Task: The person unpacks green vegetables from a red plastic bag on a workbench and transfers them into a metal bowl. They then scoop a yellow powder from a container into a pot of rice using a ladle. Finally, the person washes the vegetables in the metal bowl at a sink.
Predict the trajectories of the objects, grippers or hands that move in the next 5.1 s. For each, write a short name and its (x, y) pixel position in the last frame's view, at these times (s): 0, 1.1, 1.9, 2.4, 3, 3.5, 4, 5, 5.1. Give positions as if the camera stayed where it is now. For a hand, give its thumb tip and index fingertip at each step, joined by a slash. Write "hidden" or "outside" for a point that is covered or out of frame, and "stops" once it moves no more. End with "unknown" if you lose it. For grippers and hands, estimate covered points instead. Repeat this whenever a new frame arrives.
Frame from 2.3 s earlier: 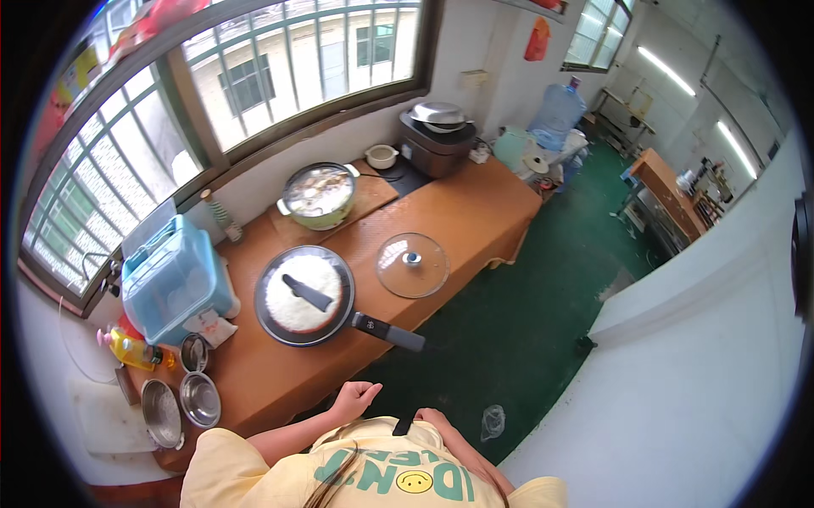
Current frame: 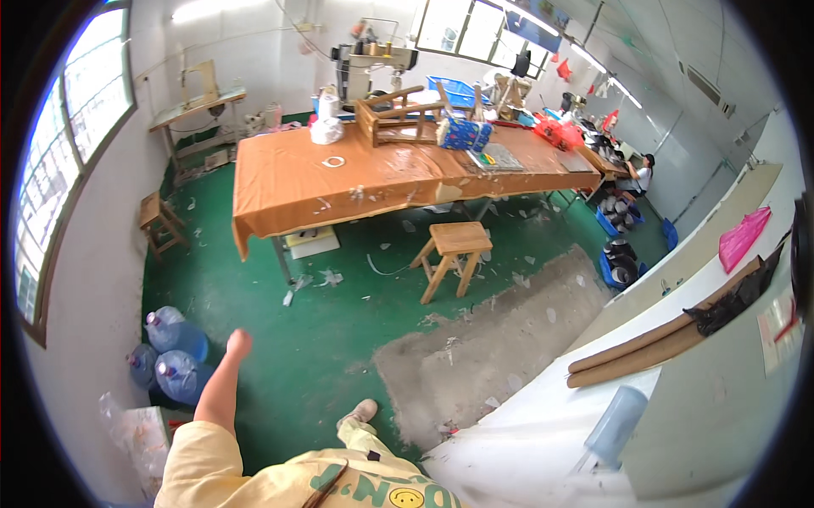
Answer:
small jar with yellow lid: hidden hidden hidden hidden hidden (572, 140) (579, 139) (593, 136) (593, 142)
left hand: (252, 339)/(250, 341) (506, 229)/(503, 229) (522, 213)/(517, 215) (571, 186)/(571, 188) (579, 186)/(578, 188) (581, 165)/(578, 166) (597, 179)/(595, 181) (595, 166)/(593, 166) (594, 163)/(593, 163)
right hand: (435, 496)/(435, 501) (520, 363)/(517, 368) (598, 254)/(599, 257) (594, 251)/(594, 253) (618, 189)/(617, 190) (584, 144)/(583, 145) (570, 144)/(567, 142) (593, 138)/(592, 132) (593, 145)/(590, 138)

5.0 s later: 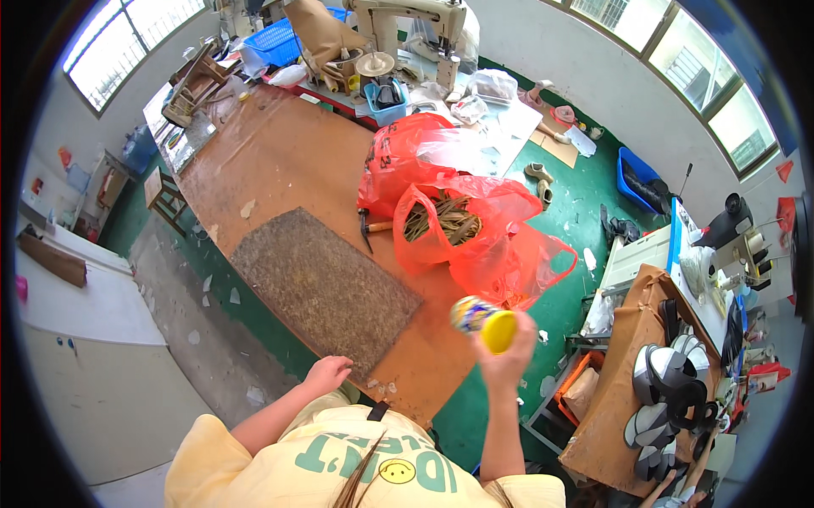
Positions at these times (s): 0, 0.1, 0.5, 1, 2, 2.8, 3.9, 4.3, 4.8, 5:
small jar with yellow lid: (486, 324) (436, 332) (367, 327) (376, 325) stops
red plastic bag with black print and clear liner: (407, 159) (407, 159) (407, 159) (407, 159) (407, 159) (407, 165) (299, 130) stops
left hand: (348, 371)/(350, 363) (349, 365)/(351, 358) (353, 324)/(355, 320) (459, 200)/(459, 196) (460, 212)/(452, 205) (385, 185)/(387, 179) (295, 113)/(300, 104) (433, 251)/(441, 243) (452, 207)/(448, 204) (453, 207)/(449, 202)
right hand: (476, 333)/(513, 311) (427, 342)/(454, 313) (361, 341)/(368, 312) (457, 331)/(473, 324) stops

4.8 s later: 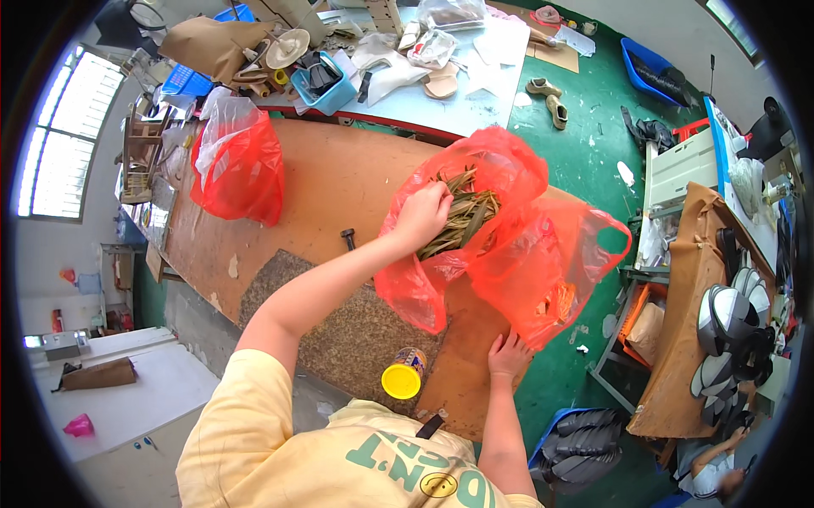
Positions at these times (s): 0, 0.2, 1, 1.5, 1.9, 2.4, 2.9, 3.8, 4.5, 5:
small bunch of green onions: hidden hidden hidden (389, 163) (367, 393) (444, 436) (445, 447) (460, 431) (437, 384) (395, 296)
left hand: (450, 202)/(443, 198) (454, 190)/(446, 183) (442, 186)/(445, 189) (399, 156)/(419, 170) (389, 390)/(395, 401) (465, 440)/(467, 436) (462, 452)/(462, 453) (465, 428)/(470, 435) (436, 393)/(439, 386) (392, 253)/(407, 266)
right hand: (500, 337)/(516, 325) (501, 337)/(517, 325) (500, 335)/(516, 325) (501, 332)/(514, 322) (509, 330)/(521, 321) (496, 438)/(503, 429) (504, 432)/(501, 432) (481, 417)/(479, 408) (458, 373)/(456, 363) (437, 306)/(434, 289)

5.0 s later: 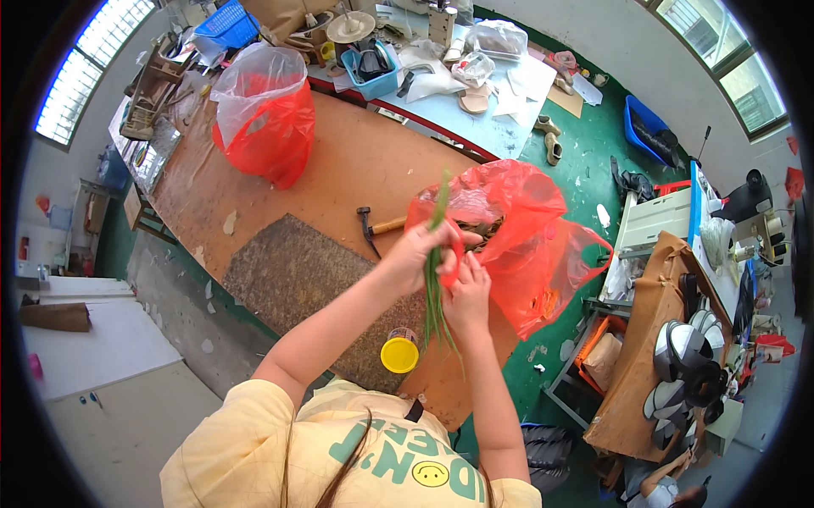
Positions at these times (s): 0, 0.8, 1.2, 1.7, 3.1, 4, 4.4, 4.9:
translucent red plastic vegetable bag: (486, 218) (447, 227) (417, 217) (391, 225) (360, 271) (364, 281) (371, 287) (368, 291)
small bunch of green onions: (435, 260) (341, 242) (291, 215) (249, 211) (299, 245) (336, 285) (319, 284) (309, 291)
bunch of leafy green vegetables: (481, 232) (481, 232) (381, 211) (384, 212) (322, 274) (358, 262) (361, 265) (366, 266)
left hand: (441, 223)/(450, 237) (348, 236)/(362, 245) (302, 211)/(313, 217) (255, 205)/(268, 210) (300, 249)/(300, 252) (329, 295)/(330, 292) (317, 292)/(316, 295) (312, 293)/(311, 293)
right hand: (448, 285)/(449, 269) (450, 229)/(436, 209) (416, 216)/(412, 192) (402, 225)/(410, 200) (364, 277)/(373, 251) (391, 267)/(406, 252) (393, 267)/(409, 252) (396, 271)/(413, 254)

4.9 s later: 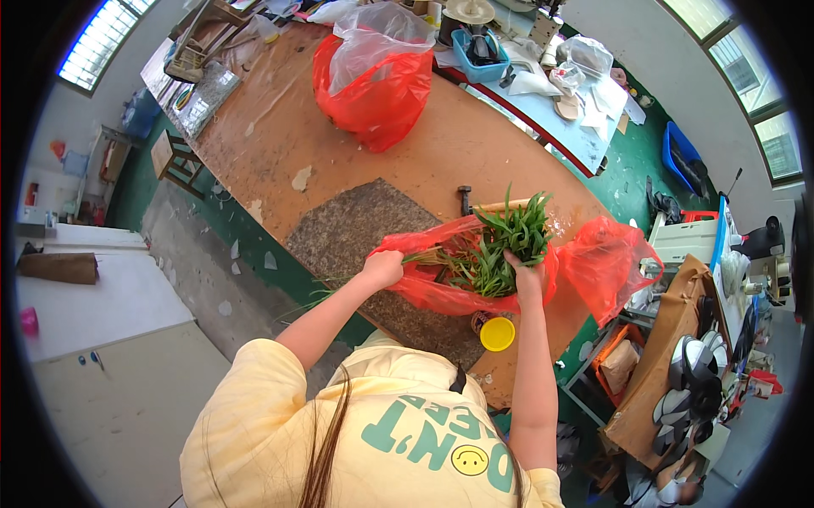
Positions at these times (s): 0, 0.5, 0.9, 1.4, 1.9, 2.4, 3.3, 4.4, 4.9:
small jar with yellow lid: (495, 331) (495, 331) (495, 331) (495, 331) (495, 331) (495, 331) (495, 331) (491, 332) (462, 360)
translucent red plastic vegetable bag: (458, 269) (448, 262) (446, 258) (441, 263) (444, 266) (447, 274) (430, 254) (449, 263) (443, 260)
small bunch of green onions: (394, 262) (397, 236) (405, 224) (393, 230) (367, 255) (362, 263) (340, 230) (358, 256) (358, 256)
bunch of leafy green vegetables: (505, 245) (481, 252) (417, 274) (414, 276) (496, 244) (511, 251) (478, 239) (436, 231) (436, 231)
left hand: (399, 264)/(395, 264) (397, 242)/(395, 237) (404, 230)/(404, 227) (396, 233)/(395, 233) (402, 244)/(408, 238) (402, 253)/(402, 254) (386, 210)/(384, 203) (423, 285)/(425, 278) (457, 348)/(448, 320)
right hand: (505, 253)/(518, 240) (481, 263)/(490, 248) (429, 284)/(433, 260) (430, 282)/(434, 260) (499, 253)/(504, 241) (521, 259)/(521, 248) (485, 249)/(491, 240) (474, 339)/(500, 311) (454, 368)/(474, 340)

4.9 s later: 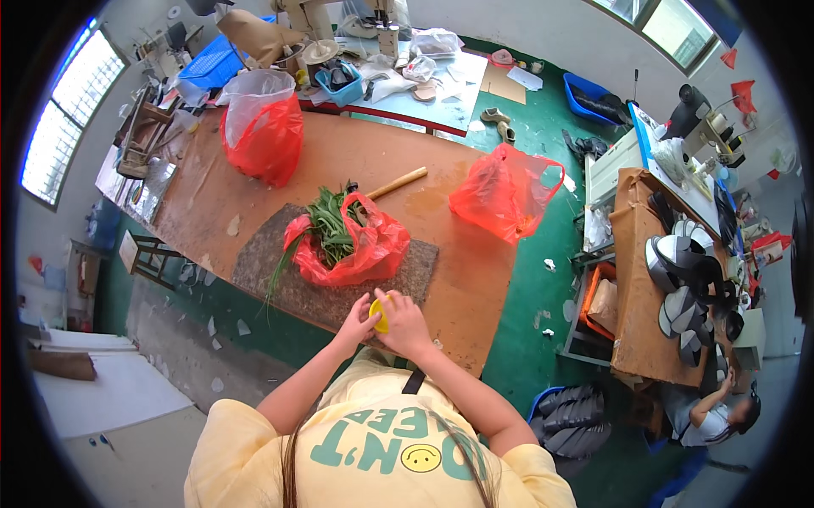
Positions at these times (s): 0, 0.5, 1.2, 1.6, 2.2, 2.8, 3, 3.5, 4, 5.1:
small jar with yellow lid: (378, 316) (344, 359) (215, 368) (224, 338) (242, 249) stops
left hand: (377, 312)/(367, 295) (326, 343)/(356, 339) (228, 361)/(243, 353) (239, 330)/(256, 326) (234, 286)/(244, 289) (229, 273)/(236, 274) (231, 274)/(237, 275) (220, 257)/(225, 257) (260, 267)/(264, 265) (330, 282)/(331, 269)
right hand: (379, 331)/(380, 293) (348, 366)/(341, 328) (235, 384)/(216, 341) (236, 354)/(223, 311) (255, 262)/(257, 233) (336, 212)/(340, 209) (338, 210)/(340, 208) (333, 213)/(336, 214) (362, 320)/(361, 314) (385, 258)/(387, 248)

